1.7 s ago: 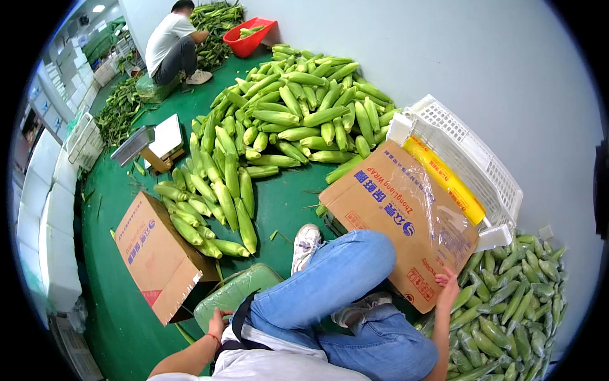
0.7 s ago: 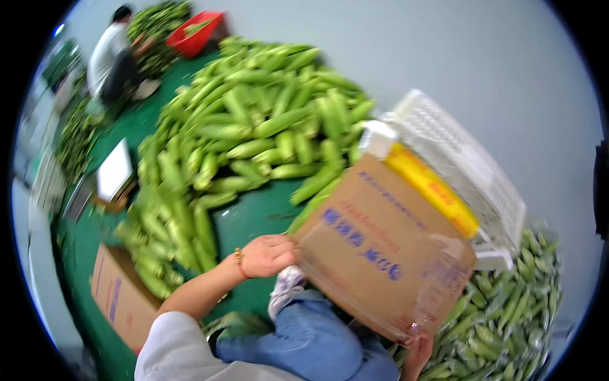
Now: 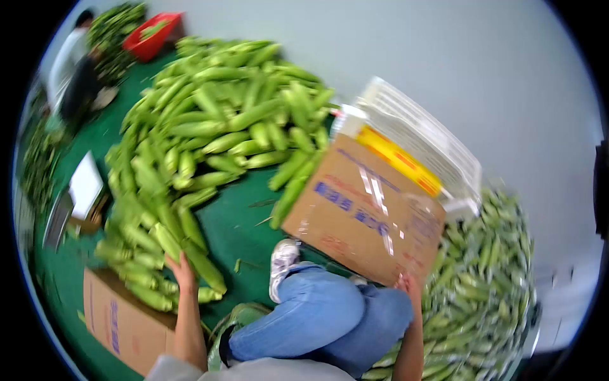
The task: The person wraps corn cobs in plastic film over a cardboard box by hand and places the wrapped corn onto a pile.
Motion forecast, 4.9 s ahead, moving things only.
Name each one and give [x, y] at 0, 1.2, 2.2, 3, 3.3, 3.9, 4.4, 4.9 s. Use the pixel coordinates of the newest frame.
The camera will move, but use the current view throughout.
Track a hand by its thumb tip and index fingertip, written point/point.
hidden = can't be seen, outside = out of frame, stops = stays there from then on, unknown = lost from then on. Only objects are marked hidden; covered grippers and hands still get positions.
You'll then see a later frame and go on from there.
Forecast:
green corn cob: [168, 243] [377, 237] [413, 240] [439, 243] [501, 292] hidden hidden hidden
green corn cob: [204, 267] [204, 267] [204, 267] hidden hidden hidden [214, 262] [419, 226]
left hand: [188, 250]/[176, 242] [370, 237]/[367, 219] [414, 203]/[422, 193] [409, 262]/[417, 234] [364, 252]/[381, 233] [362, 191]/[364, 186] [220, 264]/[196, 257] [369, 245]/[391, 229]
right hand: [401, 280]/[400, 279] [385, 231]/[390, 234] [414, 237]/[394, 243] [440, 247]/[446, 235] [503, 291]/[498, 293] [419, 230]/[418, 229] [406, 273]/[404, 274] [402, 278]/[402, 278]

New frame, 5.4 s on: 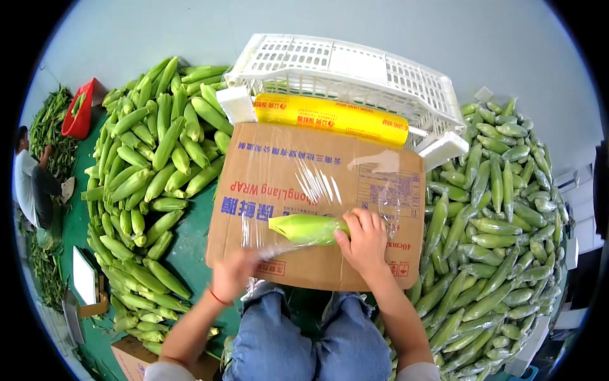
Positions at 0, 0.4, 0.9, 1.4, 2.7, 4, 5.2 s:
green corn cob: [312, 230] [329, 248] [296, 239] [341, 242] [548, 254] hidden hidden
green corn cob: [167, 278] [167, 278] [167, 278] [167, 278] hidden [168, 284] [340, 259]
left hand: [259, 255]/[262, 247] [322, 261]/[319, 220] [310, 187]/[319, 148] [324, 192]/[330, 148] [282, 249]/[291, 222] [185, 304]/[170, 291] [322, 261]/[315, 232]
right hand: [336, 231]/[345, 216] [340, 224]/[349, 234] [318, 262]/[320, 227] [355, 237]/[311, 261] [539, 253]/[538, 262] [390, 280]/[389, 281] [344, 238]/[356, 235]

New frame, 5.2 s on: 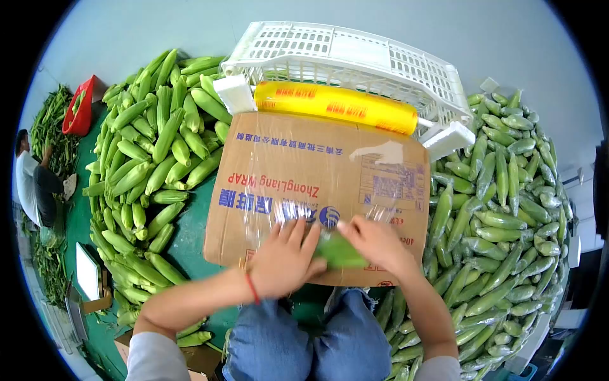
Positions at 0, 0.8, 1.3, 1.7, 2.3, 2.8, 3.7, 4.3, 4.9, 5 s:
green corn cob: [338, 251] [367, 268] [355, 228] [464, 268] hidden hidden hidden hidden hidden hidden
green corn cob: [167, 269] [167, 269] [167, 269] [167, 269] [167, 269] [184, 263] [264, 233] [317, 222] [315, 220] [309, 197]
left hand: [319, 252]/[313, 222] [335, 186]/[338, 149] [266, 180]/[280, 180] [315, 291]/[321, 245] [296, 239]/[305, 211] [233, 196]/[232, 191] [229, 261]/[229, 237] [260, 232]/[260, 218] [317, 205]/[311, 164] [316, 171]/[316, 132]
right hand: [343, 228]/[356, 225] [369, 283]/[360, 261] [358, 261]/[358, 229] [458, 237]/[455, 198] [531, 195]/[532, 195] [406, 225]/[405, 221] [381, 277]/[384, 276] [340, 224]/[353, 210] [325, 230]/[336, 205] [321, 213]/[329, 186]

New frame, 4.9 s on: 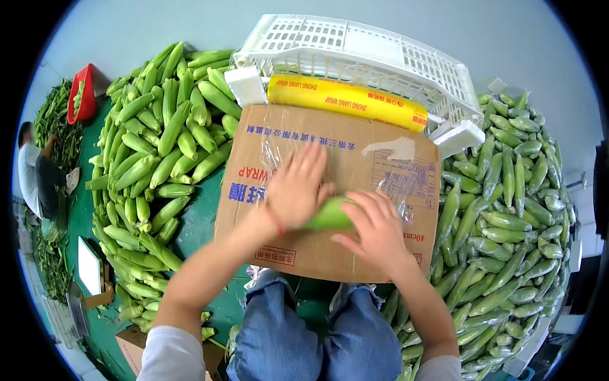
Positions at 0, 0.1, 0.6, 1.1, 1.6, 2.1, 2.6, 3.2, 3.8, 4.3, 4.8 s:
green corn cob: [328, 215] [323, 191] [368, 254] [325, 231] [433, 244] hidden hidden hidden hidden hidden hidden
green corn cob: [160, 252] [160, 252] [160, 252] [160, 252] [160, 252] [160, 252] [160, 252] [160, 252] [163, 253] [355, 247] [333, 224]
left hand: [328, 200]/[323, 158] [327, 165]/[328, 126] [350, 188]/[347, 152] [267, 179]/[281, 183] [364, 284]/[373, 239] [289, 246]/[299, 217] [271, 190]/[271, 186] [253, 221]/[248, 217] [171, 253]/[171, 259] [315, 267]/[327, 235] [271, 232]/[268, 224]
right hand: [337, 225]/[350, 200] [333, 208]/[342, 181] [367, 275]/[356, 256] [353, 253]/[355, 225] [464, 244]/[459, 205] [535, 283]/[533, 290] [406, 231]/[404, 226] [404, 222]/[404, 220] [405, 273]/[405, 273] [400, 280]/[400, 280] [351, 230]/[364, 211]

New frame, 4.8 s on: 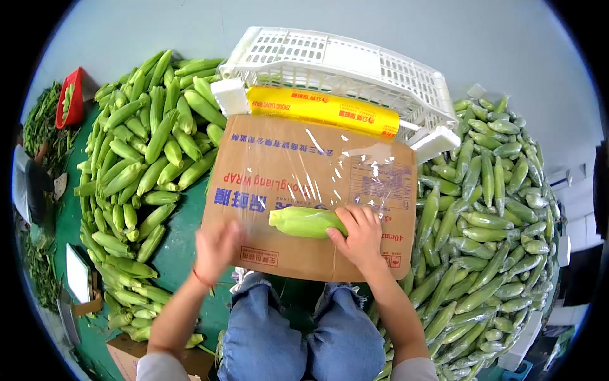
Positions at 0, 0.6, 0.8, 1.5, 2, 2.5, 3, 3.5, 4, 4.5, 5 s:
green corn cob: [310, 223] [309, 225] [306, 183] [323, 246] [305, 227] [375, 247] hidden hidden hidden hidden hidden
printed cardboard box work surface: [311, 197] [311, 197] [311, 197] [311, 197] [311, 197] [311, 197] [311, 197] [305, 189] [312, 119] [306, 133] [306, 133]
left hand: [252, 230]/[250, 223] [306, 208]/[298, 167] [305, 161]/[308, 126] [311, 209]/[316, 175] [258, 194]/[266, 190] [320, 305]/[330, 250] [272, 290]/[283, 259] [238, 252]/[244, 236] [243, 158]/[252, 133] [222, 297]/[217, 282] [230, 324]/[226, 315]
right hand: [327, 228]/[339, 211] [315, 236]/[323, 211] [311, 206]/[317, 176] [339, 236]/[305, 256] [329, 247]/[338, 221] [427, 246]/[424, 216] [484, 307]/[499, 303] [396, 246]/[406, 236] [390, 163]/[398, 159] [372, 287]/[368, 282] [366, 306]/[365, 306]

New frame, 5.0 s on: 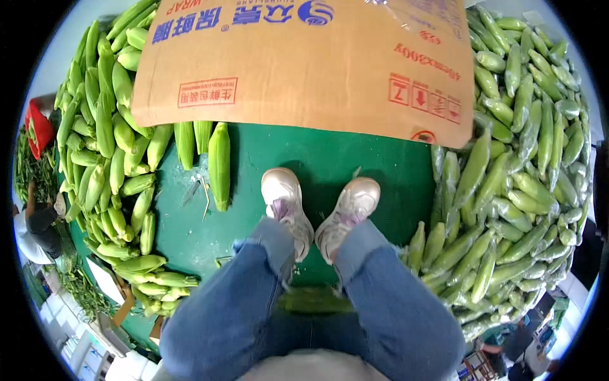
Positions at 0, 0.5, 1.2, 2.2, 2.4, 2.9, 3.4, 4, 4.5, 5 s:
printed cardboard box work surface: [304, 62] [304, 62] [304, 62] [315, 6] [309, 9] [293, 7] stops
low green stool: [314, 301] [315, 280] [318, 263] [243, 289] [224, 295] [224, 295] hidden hidden hidden hidden
left hand: [246, 288]/[241, 276] [234, 263]/[228, 249] [242, 264]/[235, 253] [166, 83]/[160, 67] [156, 84]/[155, 68] [141, 84]/[142, 71] [154, 32]/[125, 3] outside outside outside
right hand: [391, 272]/[390, 267] [403, 268]/[404, 259] [402, 226]/[404, 220] [471, 83]/[475, 84] [462, 92]/[468, 90] [438, 90]/[450, 86] [438, 9]/outside outside outside/[423, 3] [427, 14]/[423, 16]

